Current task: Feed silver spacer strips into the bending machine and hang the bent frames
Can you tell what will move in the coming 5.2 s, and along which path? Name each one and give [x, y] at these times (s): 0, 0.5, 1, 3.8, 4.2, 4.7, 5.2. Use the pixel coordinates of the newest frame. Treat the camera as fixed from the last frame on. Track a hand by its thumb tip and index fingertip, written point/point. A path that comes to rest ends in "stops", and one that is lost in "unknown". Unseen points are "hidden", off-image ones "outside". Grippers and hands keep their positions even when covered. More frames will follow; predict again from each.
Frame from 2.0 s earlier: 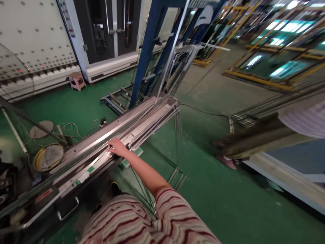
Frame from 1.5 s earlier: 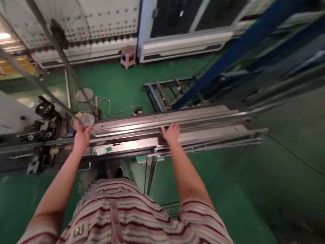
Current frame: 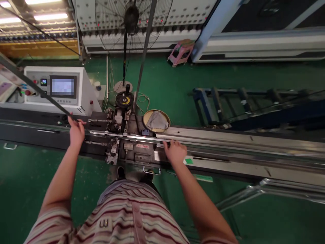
silver rectangular spacer frame: [132, 138] [151, 136] [139, 137] [244, 154] [191, 147] [147, 141] [115, 138]
right hand: [165, 143]/[172, 143] [260, 142]/[292, 152] [218, 135]/[208, 139] [281, 154]/[312, 161] [234, 149]/[238, 150] [189, 149]/[192, 147] [173, 136]/[169, 138]

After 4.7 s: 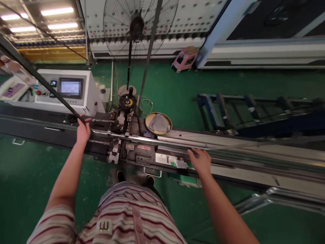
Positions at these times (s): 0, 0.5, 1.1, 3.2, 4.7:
silver rectangular spacer frame: [147, 140] [117, 136] [95, 134] [197, 149] [151, 139]
left hand: [89, 124]/[84, 114] [59, 123]/[40, 120] [74, 161]/[69, 158] [148, 131]/[141, 118] unknown
right hand: [190, 151]/[193, 149] [173, 137]/[170, 138] [120, 130]/[118, 133] [243, 154]/[257, 155] [236, 136]/[226, 139]

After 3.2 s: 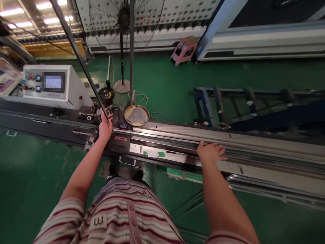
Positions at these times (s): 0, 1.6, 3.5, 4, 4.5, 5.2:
silver rectangular spacer frame: [157, 137] [119, 129] [132, 122] [250, 156] [184, 141] [123, 131]
right hand: [203, 142]/[216, 144] [183, 124]/[178, 127] [158, 107]/[163, 103] unknown

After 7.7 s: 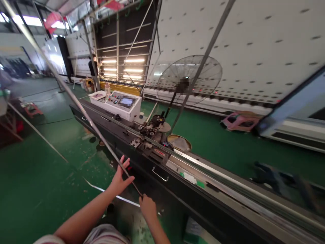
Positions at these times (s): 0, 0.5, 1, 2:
silver rectangular spacer frame: [104, 141] [65, 176] [45, 177] [69, 173]
left hand: [129, 174]/[120, 156] [75, 174]/[69, 168] [50, 172]/[46, 167] [54, 162]/[61, 157]
right hand: [142, 196]/[143, 196] [136, 196]/[135, 195] [130, 181]/[124, 174] [142, 186]/[135, 178]

